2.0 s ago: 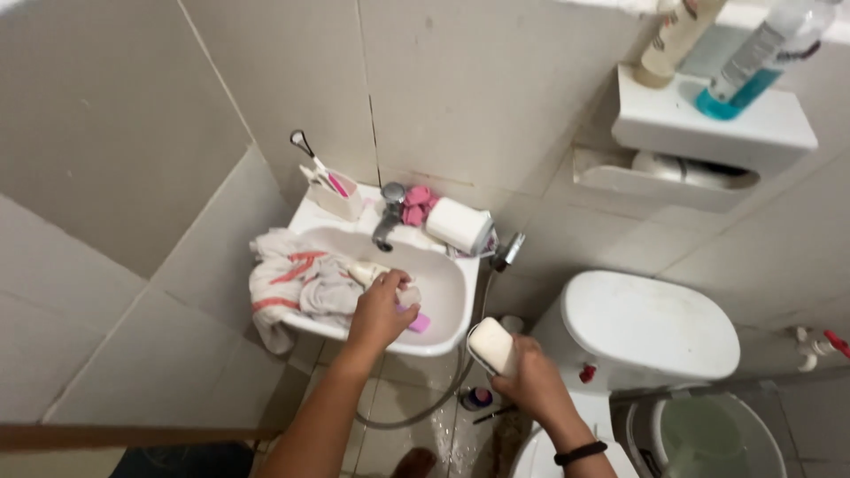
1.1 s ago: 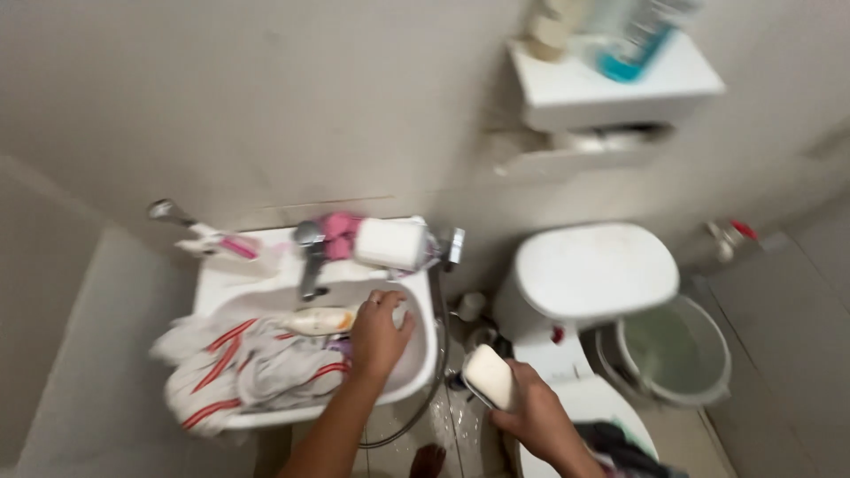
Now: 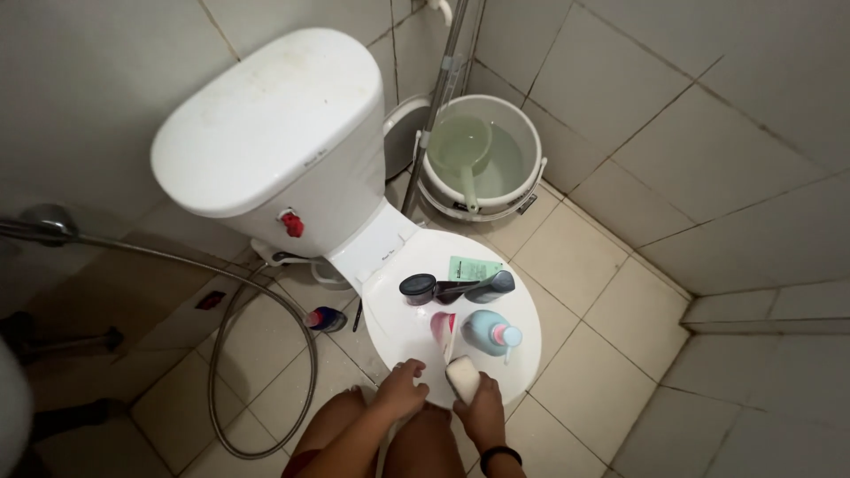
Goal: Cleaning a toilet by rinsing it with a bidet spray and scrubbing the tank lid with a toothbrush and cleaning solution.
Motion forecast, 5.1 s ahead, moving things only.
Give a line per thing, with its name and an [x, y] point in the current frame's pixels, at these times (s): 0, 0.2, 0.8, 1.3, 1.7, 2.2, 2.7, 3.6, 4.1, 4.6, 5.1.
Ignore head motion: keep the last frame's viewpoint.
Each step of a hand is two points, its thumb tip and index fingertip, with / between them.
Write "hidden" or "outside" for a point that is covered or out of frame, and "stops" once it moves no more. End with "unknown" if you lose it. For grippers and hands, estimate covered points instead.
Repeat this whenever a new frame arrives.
white soap bar in dish: [462, 378] [461, 368] [456, 351] [449, 371] hidden hidden hidden hidden hidden hidden hidden
chrome bidet sprayer with hose: [24, 231] [24, 231] [24, 231] [24, 231] [24, 231] [35, 227] [142, 182] [168, 185] [169, 180] [202, 139] [202, 115]
left hand: [424, 386]/[421, 365] [422, 384]/[418, 366] [406, 381]/[401, 364] [278, 385]/[272, 366] [38, 248]/outside outside [91, 173]/[105, 188] [127, 185]/[132, 201] [132, 180]/[136, 194] [162, 137]/[165, 151] [162, 111]/[164, 126]
right hand: [457, 402]/[478, 370] [454, 391]/[474, 363] [449, 372]/[482, 347] [479, 390]/[501, 373] [353, 311]/[360, 291] [274, 303]/[281, 286] [242, 287]/[249, 273] [255, 298]/[263, 285] [212, 263]/[227, 245] [160, 205]/[178, 182] [182, 181]/[200, 149]

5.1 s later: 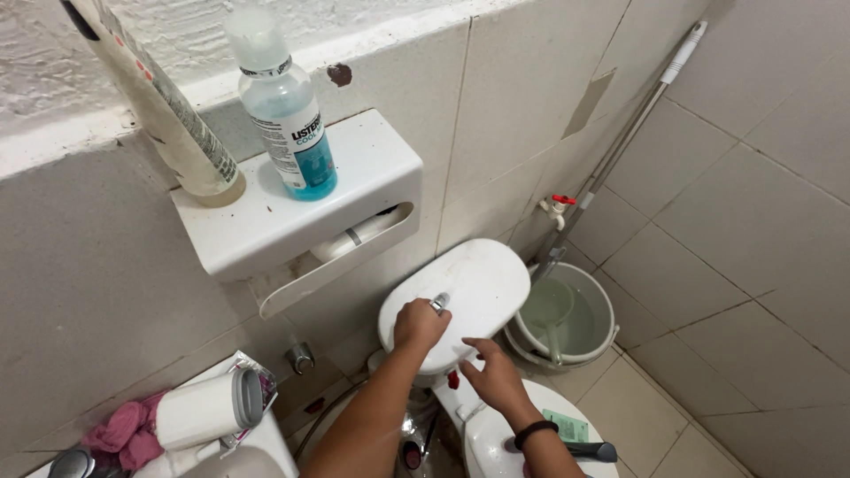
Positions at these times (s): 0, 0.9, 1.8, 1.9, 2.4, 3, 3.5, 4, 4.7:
chrome bidet sprayer with hose: [440, 303] [441, 295] [418, 346] [423, 352] [421, 393] [437, 371] [442, 353] [410, 339] [431, 314]
left hand: [446, 314]/[436, 318] [446, 306]/[436, 308] [429, 365]/[419, 367] [434, 371]/[424, 378] [435, 396]/[420, 408] [446, 387]/[440, 386] [447, 352]/[447, 367] [425, 341]/[412, 349] [442, 318]/[429, 326]
right hand: [462, 364]/[465, 341] [470, 341]/[468, 328] [436, 313]/[435, 311] [435, 319]/[434, 317] [447, 358]/[439, 357] [456, 355]/[444, 353] [459, 352]/[449, 343] [430, 352]/[421, 341] [475, 348]/[471, 335]

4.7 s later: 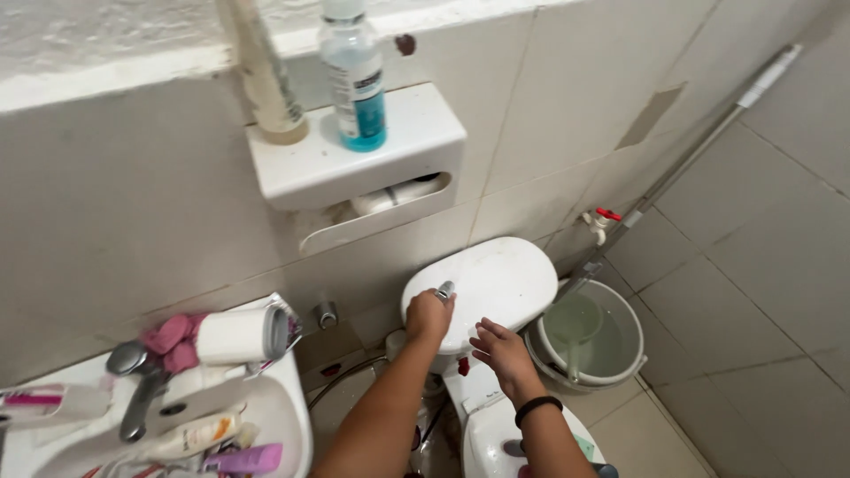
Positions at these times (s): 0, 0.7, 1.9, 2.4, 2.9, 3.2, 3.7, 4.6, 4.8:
chrome bidet sprayer with hose: [445, 291] [516, 294] [432, 344] [392, 336] [391, 325] [415, 300] [474, 297] [453, 353] [432, 364]
left hand: [455, 296]/[441, 303] [525, 301]/[508, 302] [444, 349]/[430, 352] [405, 337]/[392, 345] [406, 326]/[393, 341] [426, 305]/[413, 313] [482, 304]/[469, 310] [467, 360]/[460, 367] [447, 370]/[443, 373]
right hand: [482, 330]/[481, 319] [532, 347]/[530, 338] [486, 349]/[484, 341] [444, 349]/[444, 338] [448, 348]/[448, 337] [462, 351]/[460, 342] [496, 364]/[496, 353] [486, 360]/[478, 362] [455, 365]/[455, 373]

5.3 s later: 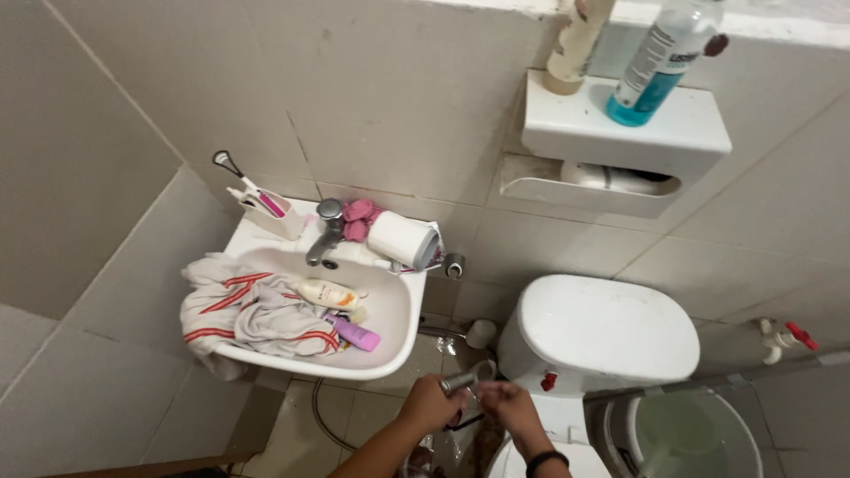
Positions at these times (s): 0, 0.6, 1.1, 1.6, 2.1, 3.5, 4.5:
chrome bidet sprayer with hose: [461, 381] [436, 412] [419, 414] [447, 411] [459, 412] [459, 413] [453, 407]
left hand: [461, 396]/[461, 394] [445, 424]/[437, 415] [417, 434]/[417, 419] [438, 425]/[438, 415] [453, 426]/[451, 413] [461, 424]/[453, 413] [456, 419]/[454, 405]
right hand: [486, 394]/[480, 385] [458, 424]/[456, 428] [445, 472]/[449, 462] [444, 477]/[464, 465] [458, 432]/[470, 406] [454, 425]/[460, 415] [448, 426]/[455, 409]

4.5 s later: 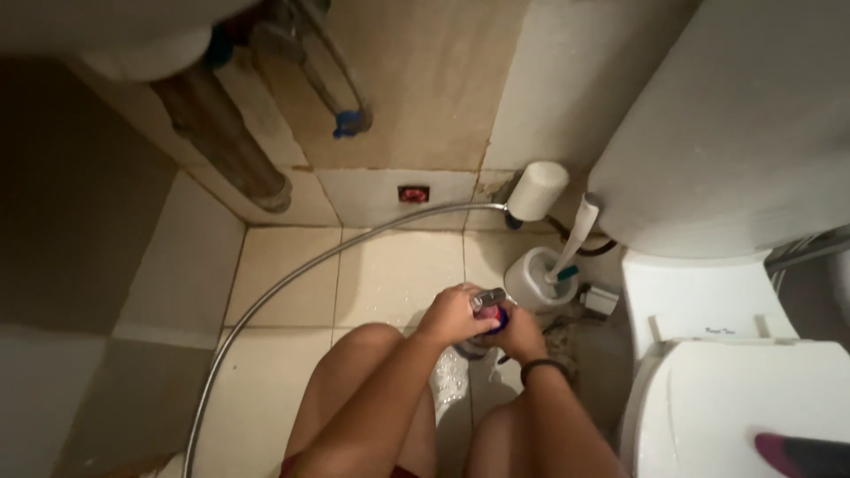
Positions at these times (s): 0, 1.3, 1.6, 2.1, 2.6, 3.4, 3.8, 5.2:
chrome bidet sprayer with hose: [486, 300] [444, 265] [473, 218] [519, 22] outside outside outside outside
dark blue cleaner bottle with red nozzle: [489, 327] [485, 325] [486, 338] [531, 215] [592, 68] [586, 33] [579, 45] [535, 223]
clear plastic bottle cap: [489, 315] [484, 309] [490, 319] [555, 135] outside outside outside [516, 172]
left hand: [496, 322]/[487, 297] [454, 273]/[445, 250] [480, 230]/[478, 189] unknown
right hand: [478, 340]/[486, 308] [482, 343]/[490, 308] [479, 345]/[485, 309] [523, 212]/[548, 175] [592, 42]/outside [572, 8]/outside [572, 24]/outside [473, 236]/[516, 197]

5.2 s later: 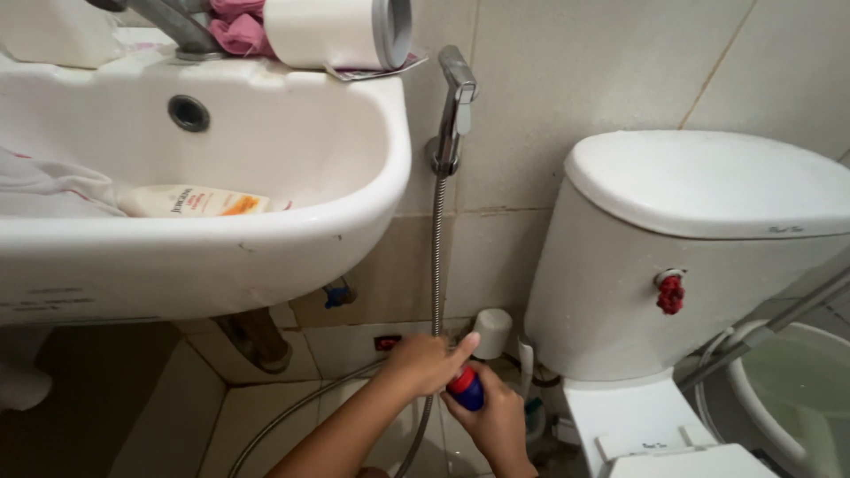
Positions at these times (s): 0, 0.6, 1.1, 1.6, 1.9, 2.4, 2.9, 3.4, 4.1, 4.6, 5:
dark blue cleaner bottle with red nozzle: [467, 393] [495, 419] [681, 352] hidden hidden outside outside outside outside outside outside
clear plastic bottle cap: [454, 365] [486, 357] [548, 339] [611, 231] [689, 147] [627, 250] [639, 237] [637, 166] [571, 165] [586, 155] [666, 101]
left hand: [471, 342]/[437, 388] [506, 356]/[476, 354] [521, 287]/[560, 346] [557, 194]/[628, 229] [637, 112]/[714, 135] [592, 179]/[632, 256] [620, 182]/[627, 244] [634, 120]/[638, 183] [564, 118]/[574, 180] [580, 113]/[586, 170] [690, 66]/[672, 113]
right hand: [444, 396]/[469, 363] [468, 399]/[499, 369] [649, 318]/[705, 290] unknown

